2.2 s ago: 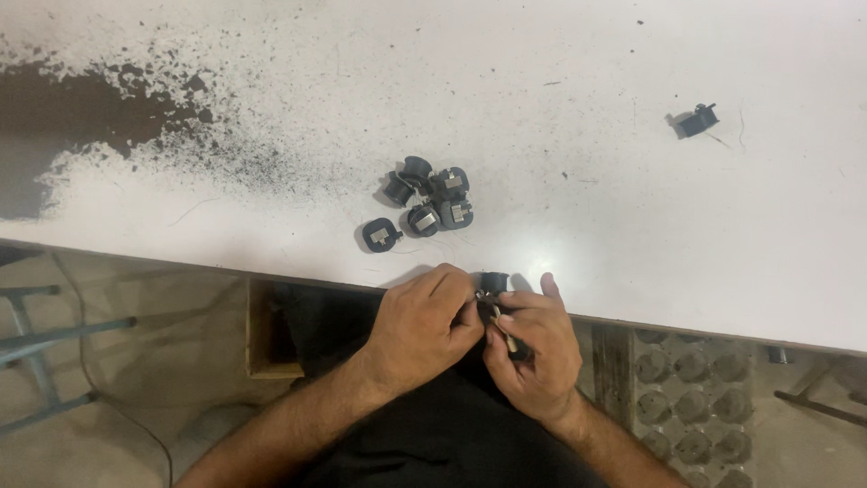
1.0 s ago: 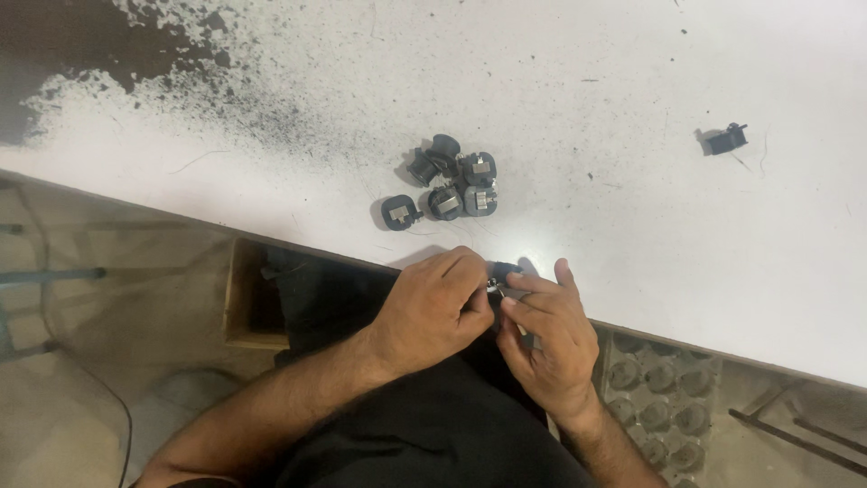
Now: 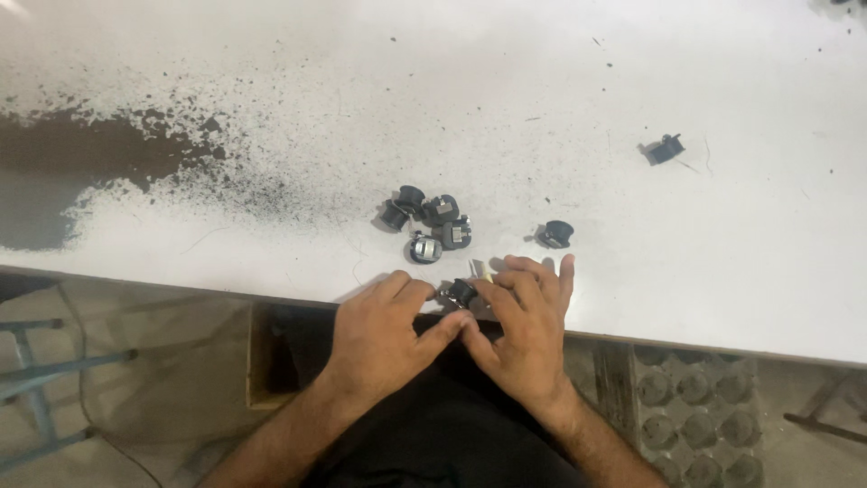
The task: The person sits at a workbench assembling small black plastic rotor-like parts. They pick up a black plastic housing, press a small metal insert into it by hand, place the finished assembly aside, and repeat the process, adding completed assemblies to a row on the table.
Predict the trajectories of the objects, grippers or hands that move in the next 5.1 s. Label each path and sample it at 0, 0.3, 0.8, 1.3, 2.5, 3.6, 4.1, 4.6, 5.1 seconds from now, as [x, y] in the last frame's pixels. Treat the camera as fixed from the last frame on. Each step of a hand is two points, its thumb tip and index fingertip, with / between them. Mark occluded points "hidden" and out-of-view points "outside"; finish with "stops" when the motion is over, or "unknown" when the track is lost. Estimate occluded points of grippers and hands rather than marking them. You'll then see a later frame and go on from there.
small craft knife: [482, 274] [484, 282] [501, 304] [478, 332] [475, 336] [485, 283] [482, 283] [481, 283] [483, 345]
left hand: [461, 319]/[432, 293] [449, 320]/[455, 291] [446, 318]/[444, 304] [447, 322]/[448, 315] [448, 323]/[451, 310] [436, 312]/[435, 303] [434, 309]/[430, 309] [432, 312]/[427, 304] [450, 321]/[437, 318]
right hand: [462, 319]/[473, 284] [462, 321]/[473, 293] [477, 327]/[486, 311] [469, 331]/[478, 325] [471, 335]/[475, 335] [461, 320]/[475, 293] [460, 324]/[473, 295] [460, 327]/[470, 297] [473, 340]/[479, 333]

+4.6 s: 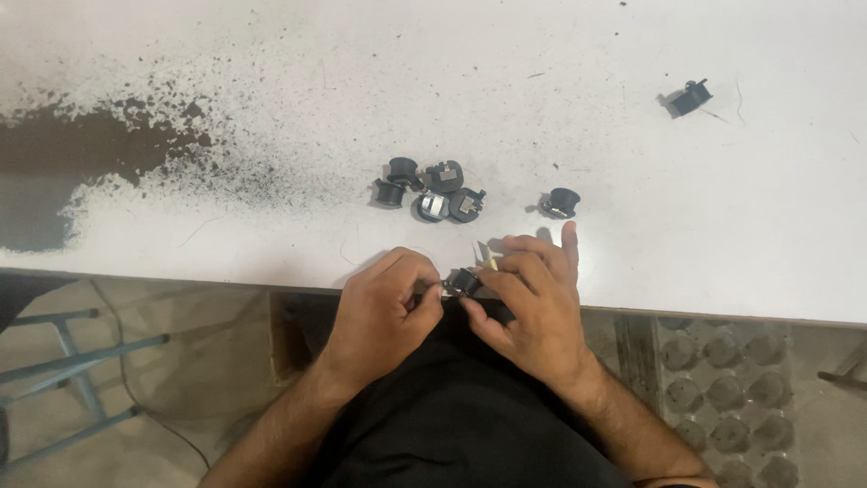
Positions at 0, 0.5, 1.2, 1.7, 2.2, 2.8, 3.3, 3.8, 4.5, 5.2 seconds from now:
small craft knife: [489, 258] [494, 322] [552, 256] [476, 248] [473, 247] [482, 250] [483, 250] [485, 252] [489, 310] [486, 311]
black plastic bobbin: [463, 282] [470, 282] [552, 216] stops
black plastic bobbin: [432, 206] [432, 206] [432, 203] [430, 275] [451, 277] [456, 280] [458, 279] [463, 275] stops
left hand: [438, 290]/[433, 283] [458, 298]/[443, 297] [453, 229]/[426, 189] [417, 286]/[428, 268] [404, 313]/[429, 268] [436, 302]/[438, 270] [439, 298]/[435, 267] [426, 304]/[416, 299] [454, 294]/[451, 285] [454, 295]/[454, 292]
right hand: [470, 304]/[478, 273] [484, 317]/[488, 310] [553, 264]/[558, 258] [467, 299]/[466, 261] [457, 297]/[464, 260] [461, 296]/[474, 265] [462, 293]/[478, 265] [460, 291]/[481, 264] [479, 305]/[485, 299] [478, 307]/[484, 301]

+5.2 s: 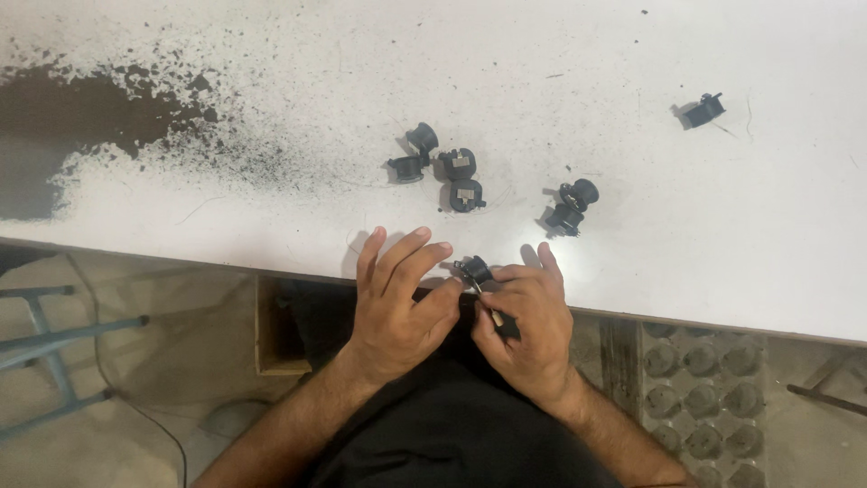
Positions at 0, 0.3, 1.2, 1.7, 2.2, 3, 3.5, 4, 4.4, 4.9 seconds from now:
small craft knife: [490, 309] [491, 316] [493, 310] [493, 310] [489, 308] [494, 244] [488, 256] [488, 259] [494, 257] [500, 318]
left hand: [458, 291]/[459, 288] [465, 290]/[466, 286] [463, 297]/[462, 293] [456, 289]/[453, 286] [456, 290]/[459, 283] [441, 273]/[440, 253] [441, 289]/[442, 286] [442, 290]/[443, 289] [444, 284]/[438, 276] [459, 294]/[450, 288]
right hand: [481, 304]/[490, 299] [480, 307]/[488, 303] [484, 304]/[492, 299] [484, 304]/[491, 303] [484, 306]/[490, 309] [472, 290]/[490, 254] [463, 299]/[477, 267] [463, 298]/[475, 268] [474, 299]/[485, 266] [489, 312]/[498, 306]

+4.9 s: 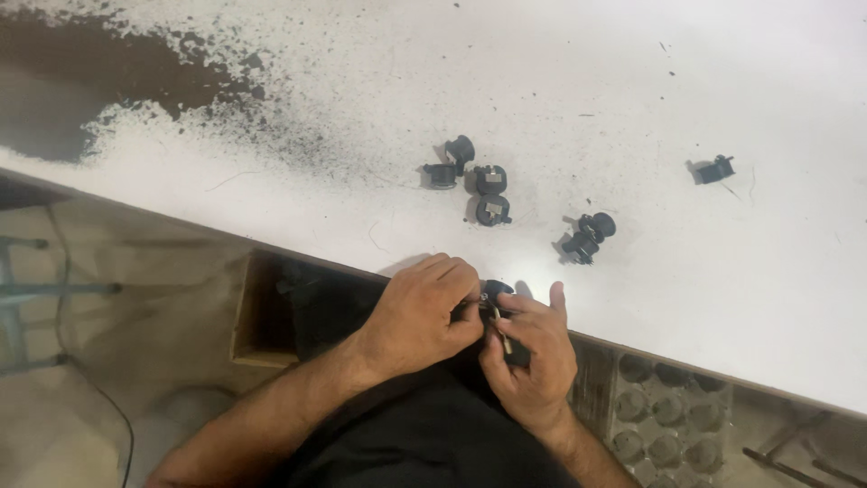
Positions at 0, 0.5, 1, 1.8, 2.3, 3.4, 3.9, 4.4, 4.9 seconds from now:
small craft knife: [504, 336] [515, 324] [564, 274] [518, 269] [495, 323] [486, 320] [491, 307] [511, 258] [504, 267]
black plastic bobbin: [496, 294] [505, 286] [562, 241] stops
black plastic bobbin: [493, 210] [493, 210] [488, 195] [488, 279] [484, 278] [484, 278] [484, 276] [488, 276] [481, 284]
left hand: [469, 306]/[463, 299] [478, 303]/[475, 294] [482, 224]/[493, 215] [465, 295]/[474, 277] [464, 294]/[465, 283] [465, 295]/[465, 285] [459, 294]/[463, 281] [479, 272]/[468, 266] [472, 260]/[462, 261]
right hand: [493, 328]/[505, 323] [510, 311]/[517, 304] [553, 292]/[545, 278] [480, 300]/[505, 278] [482, 315]/[495, 309] [481, 317]/[489, 317] [485, 308]/[487, 305] [482, 297]/[500, 267] [474, 301]/[490, 275]

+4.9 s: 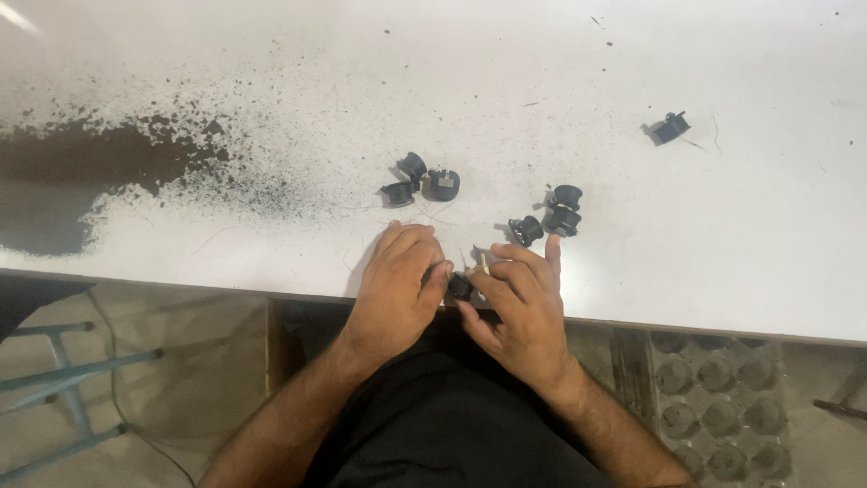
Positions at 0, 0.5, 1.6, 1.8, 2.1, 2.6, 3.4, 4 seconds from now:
small craft knife: [482, 264] [482, 264] [480, 269] [480, 265] [484, 269] [484, 320] stops
left hand: [448, 265]/[439, 267] [432, 297]/[425, 290] [432, 294]/[430, 294] [438, 298]/[436, 292] [440, 302]/[435, 294] [444, 301]/[437, 292] [448, 302]/[449, 281] [448, 297]/[439, 297]
right hand: [462, 303]/[469, 275] [460, 304]/[472, 277] [457, 312]/[467, 284] [462, 311]/[471, 279] [462, 311]/[471, 281] [475, 323]/[486, 314] [474, 318]/[483, 312] [470, 317]/[478, 312]

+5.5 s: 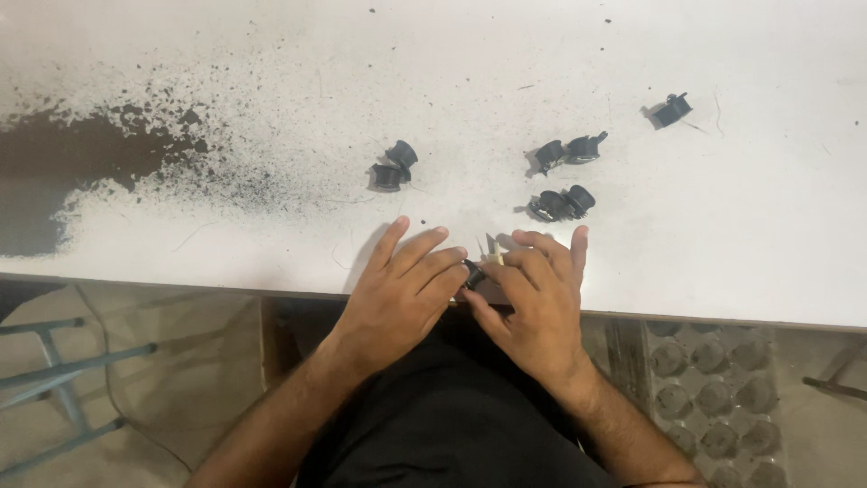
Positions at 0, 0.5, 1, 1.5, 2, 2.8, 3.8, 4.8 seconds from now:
small craft knife: [496, 253] [495, 301] [486, 318] [484, 319] [485, 320] [475, 311] [496, 255] [500, 261]
left hand: [454, 296]/[463, 271] [454, 296]/[452, 287] [452, 298]/[450, 294] [460, 300]/[457, 298] [450, 295]/[445, 292] [448, 301]/[451, 291] [445, 285]/[444, 271] [450, 293]/[441, 286]
right hand: [468, 295]/[482, 263] [486, 309]/[492, 300] [478, 315]/[484, 312] [473, 314]/[480, 310] [475, 312]/[481, 312] [474, 309]/[474, 311] [474, 293]/[485, 264] [483, 301]/[492, 277]

